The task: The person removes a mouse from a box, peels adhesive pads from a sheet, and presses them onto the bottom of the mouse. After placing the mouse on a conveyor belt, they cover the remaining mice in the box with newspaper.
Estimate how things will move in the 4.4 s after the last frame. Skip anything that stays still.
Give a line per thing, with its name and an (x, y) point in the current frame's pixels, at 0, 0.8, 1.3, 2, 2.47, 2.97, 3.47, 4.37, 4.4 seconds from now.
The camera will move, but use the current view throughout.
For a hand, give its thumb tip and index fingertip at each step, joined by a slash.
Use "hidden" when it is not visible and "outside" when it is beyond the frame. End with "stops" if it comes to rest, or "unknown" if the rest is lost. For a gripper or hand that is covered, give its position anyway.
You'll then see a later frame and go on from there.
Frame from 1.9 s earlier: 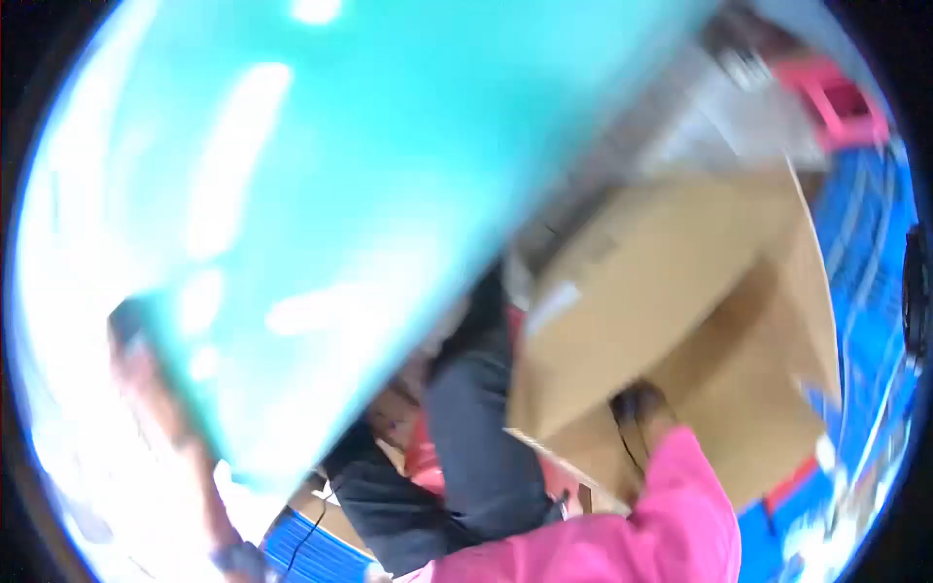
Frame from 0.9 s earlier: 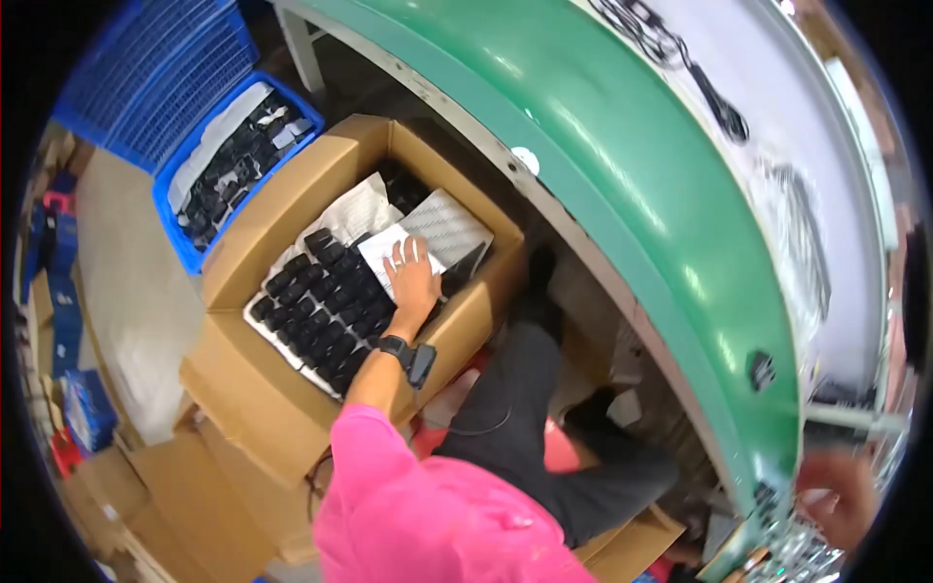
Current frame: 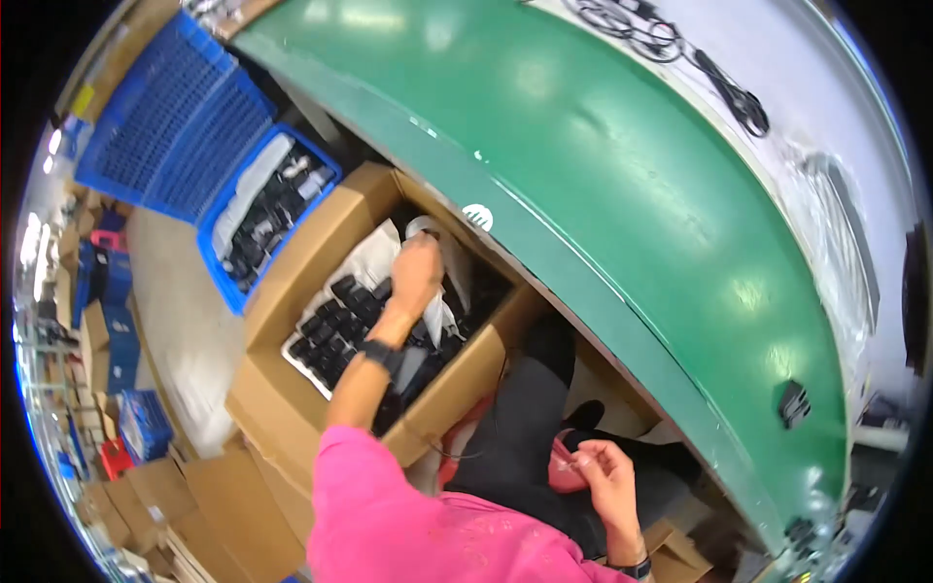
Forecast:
white sheet of black adhesive pads: (434, 299) (584, 578) outside outside outside (679, 502) (655, 500) (662, 520) (661, 519)
black mouse with pale underside: (796, 411) (796, 411) (796, 411) (796, 411) (796, 411) (796, 411) (788, 395) (684, 491) (686, 488)
left hand: (433, 255)/(436, 244) (622, 462)/(690, 413) unknown
right hand: (583, 458)/(581, 449) (616, 552)/(613, 528) (717, 574)/(721, 552) outside outside (691, 500)/(696, 490) (790, 390)/(783, 407) (686, 501)/(705, 496) (689, 496)/(708, 492)

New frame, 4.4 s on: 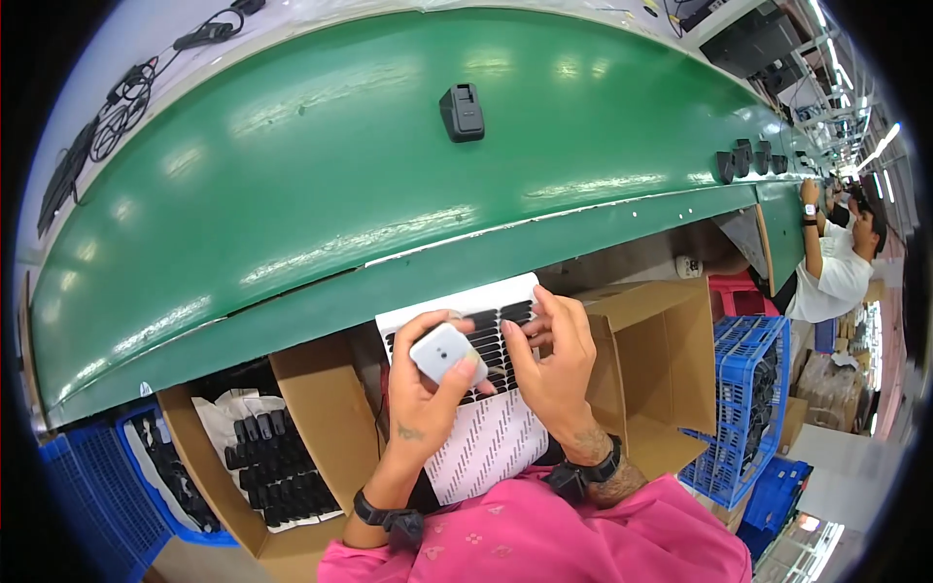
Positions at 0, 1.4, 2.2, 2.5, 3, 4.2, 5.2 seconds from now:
white sheet of black adhesive pads: (484, 396) (451, 359) stops
black mouse with pale underside: (448, 357) (470, 397) (462, 392) (462, 390) (461, 388) (465, 415) (471, 427)
left hand: (470, 363)/(444, 313) (487, 417)/(478, 364) (480, 410)/(471, 361) (468, 409)/(467, 360) (456, 406)/(465, 359) (452, 422)/(463, 365) (472, 441)/(479, 381)
right hand: (517, 323)/(533, 295) (506, 395)/(512, 390) (498, 388)/(499, 381) (497, 385)/(498, 382) (489, 380)/(491, 375) (493, 422)/(503, 426) (487, 425)/(496, 414)

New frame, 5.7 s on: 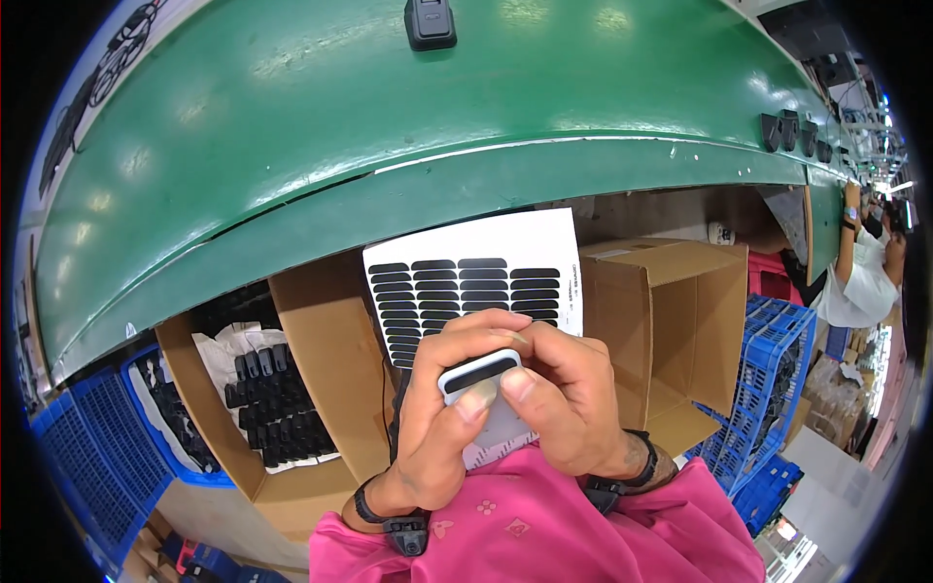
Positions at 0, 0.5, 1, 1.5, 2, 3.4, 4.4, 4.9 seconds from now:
white sheet of black adhesive pads: (472, 303) (472, 303) (495, 336) (485, 347) (498, 338) (493, 320) stops
black mouse with pale underside: (483, 385) (486, 399) (516, 370) (420, 390) (410, 361) (444, 398) (462, 390) (462, 392)
left hand: (481, 402)/(504, 332) (430, 408)/(450, 363) (462, 317)/(442, 287) (444, 416)/(417, 338) (426, 388)/(432, 337) (449, 409)/(442, 334) (471, 403)/(460, 332) (476, 403)/(459, 336)
right hand: (503, 378)/(514, 374) (492, 411)/(499, 379) (504, 379)/(512, 351) (489, 352)/(478, 312) (460, 314)/(454, 287) (493, 396)/(504, 382) unknown

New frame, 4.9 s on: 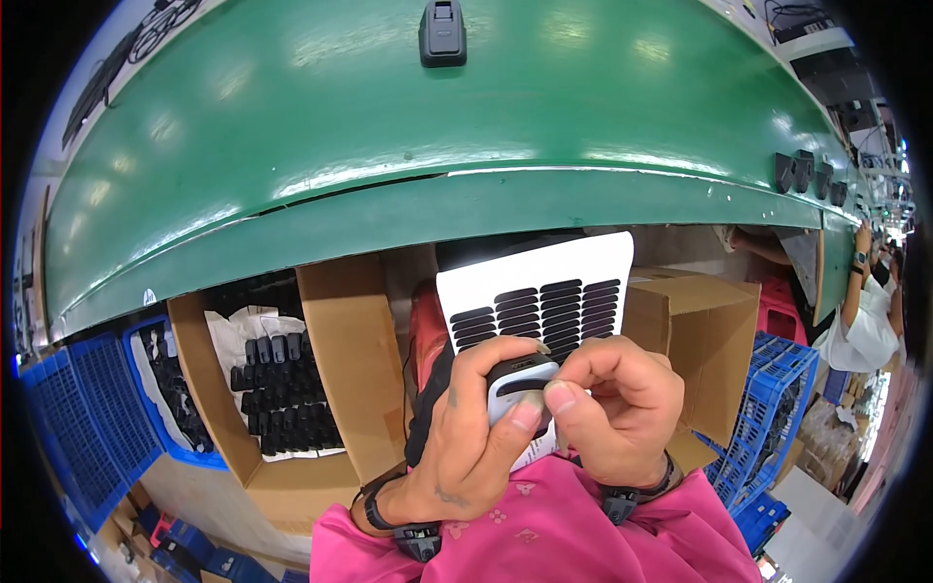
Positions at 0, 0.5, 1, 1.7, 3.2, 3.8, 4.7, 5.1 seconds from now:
white sheet of black adhesive pads: (536, 321) (536, 321) (536, 321) (536, 321) (536, 321) (527, 344) (513, 358) (524, 340)
black mouse with pale underside: (520, 392) (515, 389) (504, 396) (273, 360) hidden hidden hidden hidden
black mouse with pale underside: (443, 34) (443, 34) (443, 34) (443, 34) (443, 34) (465, 390) (550, 373) (502, 413)
left hand: (532, 403)/(521, 340) (526, 404)/(510, 341) (507, 397)/(503, 339) (262, 360)/(259, 348) (415, 124)/(356, 51) (464, 348)/(476, 272) (555, 392)/(551, 343) (528, 410)/(519, 357)
right hand: (554, 385)/(561, 379) (543, 385)/(555, 380) (549, 369)/(565, 376) (725, 214)/(680, 217) (650, 223)/(627, 233) (578, 345)/(607, 309) (579, 295)/(585, 288) (597, 376)/(595, 373)

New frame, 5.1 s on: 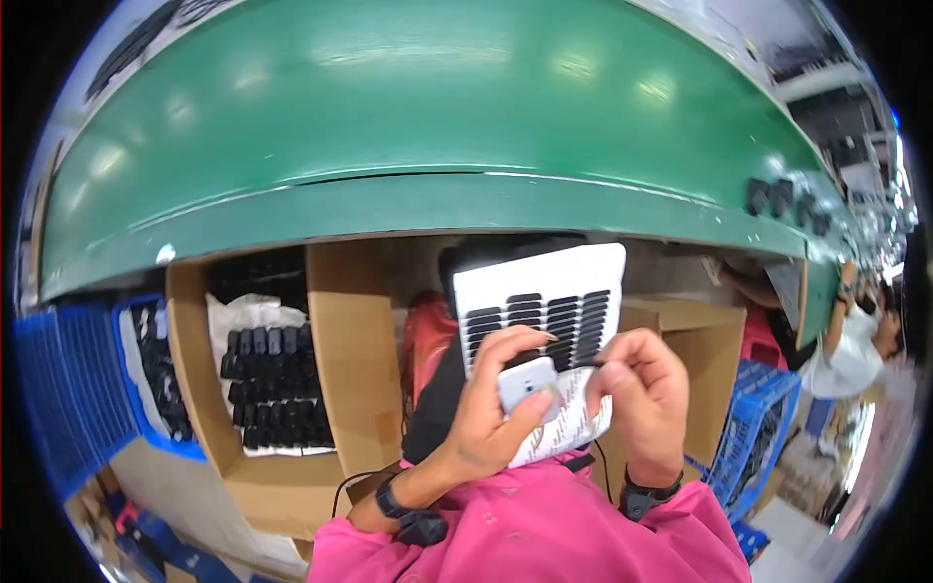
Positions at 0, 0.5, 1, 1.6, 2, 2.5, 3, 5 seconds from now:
black mouse with pale underside: (529, 391) (545, 409) (542, 408) (538, 410) (524, 406) (522, 399) (526, 416) (533, 408)
left hand: (548, 394)/(545, 343) (557, 420)/(561, 371) (557, 420)/(560, 370) (534, 420)/(552, 368) (512, 401)/(538, 358) (449, 365)/(534, 331) (519, 421)/(533, 366) (539, 423)/(539, 366)
right hand: (615, 362)/(612, 361) (582, 404)/(582, 399) (576, 404)/(577, 399) (563, 403)/(572, 397) (566, 375)/(576, 374) (554, 413)/(562, 422) (564, 379)/(574, 369) (572, 403)/(577, 391)

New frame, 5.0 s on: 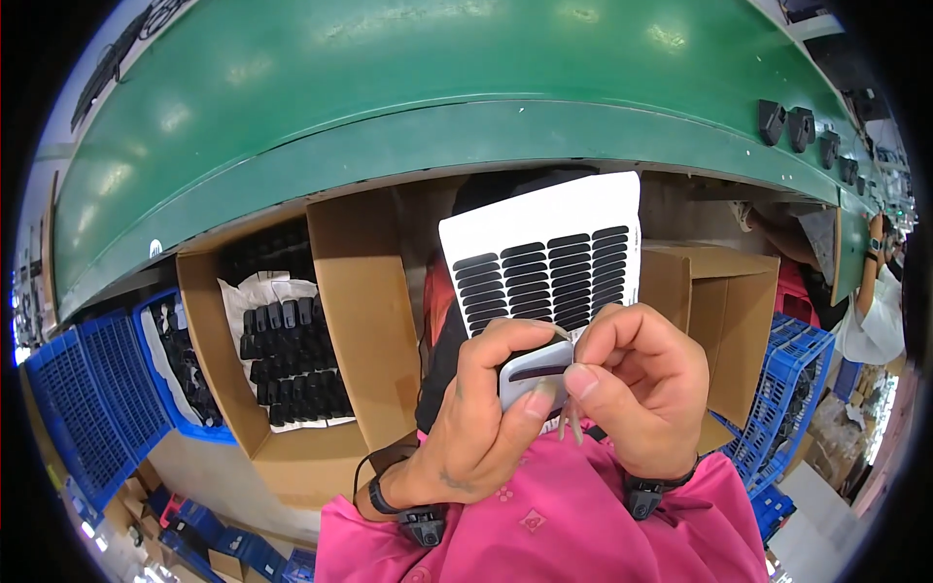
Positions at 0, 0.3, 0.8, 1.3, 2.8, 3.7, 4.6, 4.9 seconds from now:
black mouse with pale underside: (534, 377) (538, 377) (534, 373) (520, 369) (509, 365) (451, 298) (520, 311) (520, 319)
left hand: (541, 396)/(536, 328) (550, 391)/(541, 326) (546, 389)/(537, 329) (524, 376)/(517, 313) (369, 353)/(490, 272) (286, 345)/(423, 212) (428, 359)/(453, 250) (430, 364)/(447, 256)
right hand: (576, 374)/(583, 357) (578, 373)/(585, 357) (571, 366)/(580, 353) (590, 330)/(606, 322) (562, 305)/(555, 334) (557, 329)/(538, 290) (558, 354)/(573, 243) (560, 367)/(576, 248)

